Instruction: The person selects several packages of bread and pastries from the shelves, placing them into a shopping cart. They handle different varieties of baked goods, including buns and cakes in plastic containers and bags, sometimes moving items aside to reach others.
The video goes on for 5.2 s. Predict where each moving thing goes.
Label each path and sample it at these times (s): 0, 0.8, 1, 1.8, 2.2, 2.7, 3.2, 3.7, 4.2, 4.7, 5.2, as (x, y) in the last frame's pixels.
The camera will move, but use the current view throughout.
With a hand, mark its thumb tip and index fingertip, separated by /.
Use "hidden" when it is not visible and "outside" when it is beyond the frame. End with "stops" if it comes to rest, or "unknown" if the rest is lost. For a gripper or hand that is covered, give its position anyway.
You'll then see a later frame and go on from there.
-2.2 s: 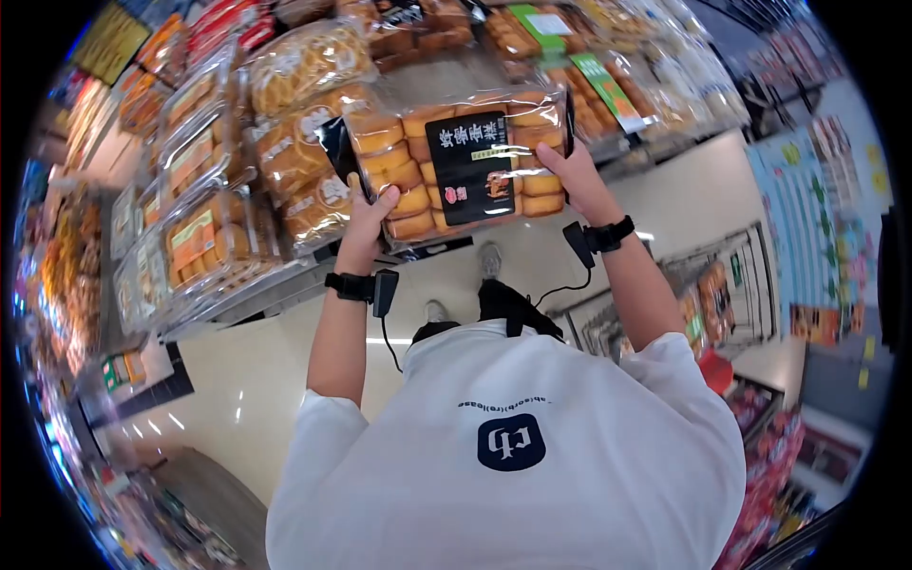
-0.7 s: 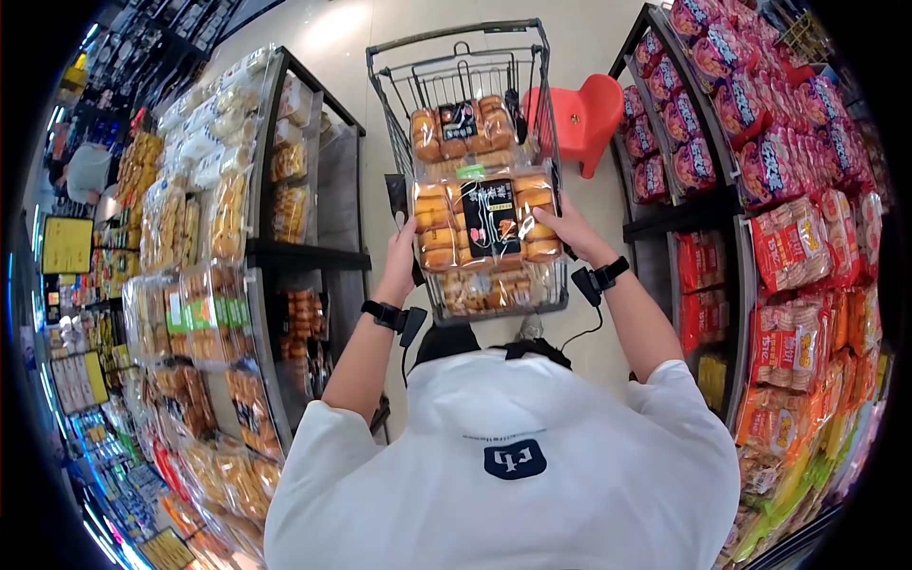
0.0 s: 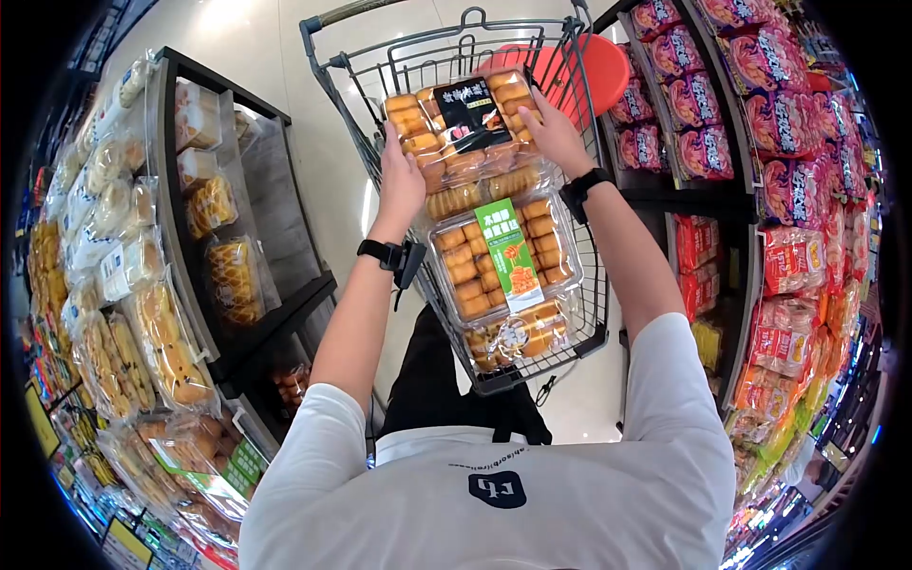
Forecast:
black-label pack of small cakes: (462, 125) (559, 313) stops
wire shopping cart: (477, 207) (505, 219) (488, 211) (485, 295) (499, 374) (519, 362) (548, 381) (534, 414) (575, 419) stops
left hand: (411, 154)/(388, 127) (406, 423)/(401, 418) (448, 475)/(447, 471) (513, 523)/(519, 521) (484, 541)/(488, 538) (501, 533)/(504, 534) (468, 535)/(470, 531) (453, 539)/(454, 534) outside outside outside
right hand: (524, 111)/(537, 91) (538, 393)/(528, 379) (526, 385)/(511, 371) (506, 400)/(504, 382) (508, 451)/(505, 444) (532, 442)/(531, 434) (560, 460)/(559, 453) (508, 475)/(510, 464) (350, 566)/(345, 559) outside/(285, 554) outside/(300, 557)

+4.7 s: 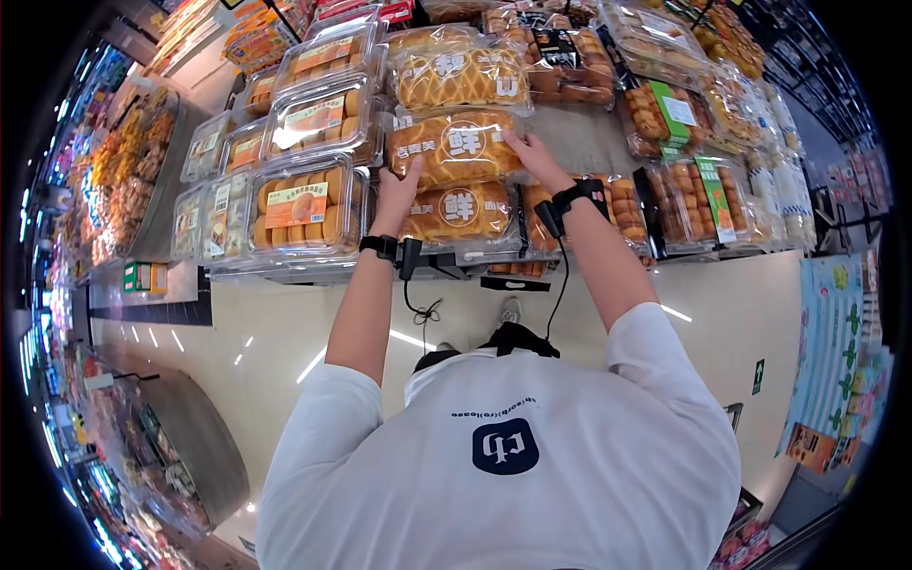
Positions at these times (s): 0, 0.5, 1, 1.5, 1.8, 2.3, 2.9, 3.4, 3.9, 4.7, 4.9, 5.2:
wire shopping cart: (599, 487) (599, 487) (599, 487) (599, 487) (599, 487) (599, 487) (599, 487) (599, 487) (605, 479) (602, 460) (613, 467) (613, 467)
bag of golden bread: (453, 147) (462, 177) (498, 227) (542, 410) (521, 474) (507, 518) (540, 491) stops
left hand: (419, 160)/(391, 167) (423, 193)/(396, 195) (438, 222)/(440, 203) (515, 372)/(533, 355) (525, 451)/(531, 435) (516, 505)/(517, 494) (541, 483)/(565, 467) (538, 482)/(555, 475) (392, 399)/(389, 396) (354, 373)/(351, 377) (360, 342)/(359, 343) (398, 307)/(405, 298)
right hand: (504, 134)/(519, 133) (514, 160)/(523, 159) (551, 244)/(577, 227) (555, 471)/(578, 461) (525, 517)/(535, 507) (508, 555)/(512, 544) (546, 513)/(549, 509) (538, 524)/(547, 522) (513, 527)/(530, 523) (484, 481)/(483, 484) (498, 439)/(498, 440) (525, 329)/(525, 325)

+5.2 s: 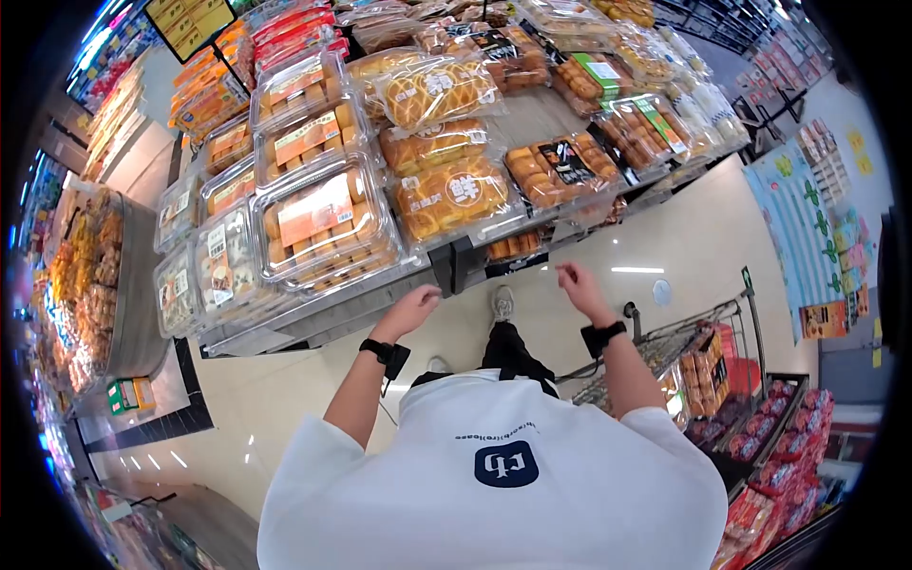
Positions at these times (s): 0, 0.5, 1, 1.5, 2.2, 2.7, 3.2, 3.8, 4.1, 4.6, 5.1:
bag of lattice-patterned bread: (439, 91) (439, 91) (439, 95) (483, 126) (603, 249) (669, 353) (702, 443) (690, 414) (684, 402) stops
left hand: (435, 300)/(437, 293) (424, 141)/(407, 131) (418, 106)/(391, 117) (456, 142)/(436, 137) (531, 256)/(537, 217) (658, 369)/(659, 344) (708, 416)/(709, 399) (694, 397)/(683, 380) (680, 392)/(676, 375) (640, 366)/(639, 359) (508, 397)/(503, 389)
right hand: (561, 273)/(558, 272) (512, 108)/(513, 101) (480, 92)/(488, 93) (543, 112)/(543, 108) (609, 288)/(618, 256) (691, 414)/(697, 392) (708, 473)/(712, 457) (708, 438)/(700, 438) (698, 421)/(698, 423) (650, 473)/(656, 470) (630, 477)/(633, 474)

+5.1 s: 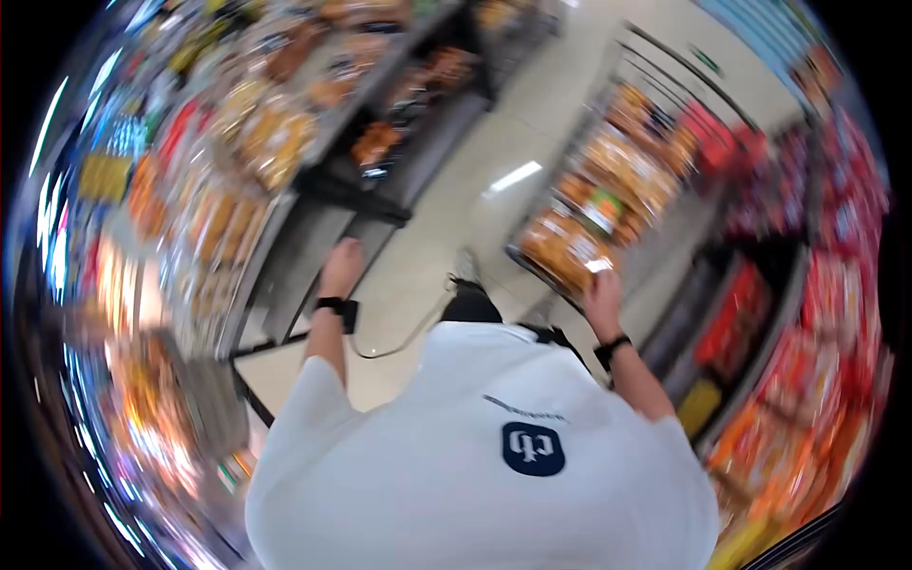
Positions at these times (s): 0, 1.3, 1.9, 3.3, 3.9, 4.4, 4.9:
bag of golden bread: (288, 150) (288, 150) (281, 146) (259, 128) (380, 146) (530, 218) (596, 217)
left hand: (356, 247)/(356, 244) (311, 315)/(317, 319) (270, 165)/(256, 169) (224, 144)/(218, 151) (307, 136)/(334, 130) (467, 166)/(491, 176) (564, 174)/(558, 173)
right hand: (593, 284)/(595, 277) (379, 198)/(378, 194) (289, 122)/(298, 107) (278, 78)/(280, 79) (435, 122)/(433, 131) (603, 243)/(593, 241) (658, 248)/(649, 243)

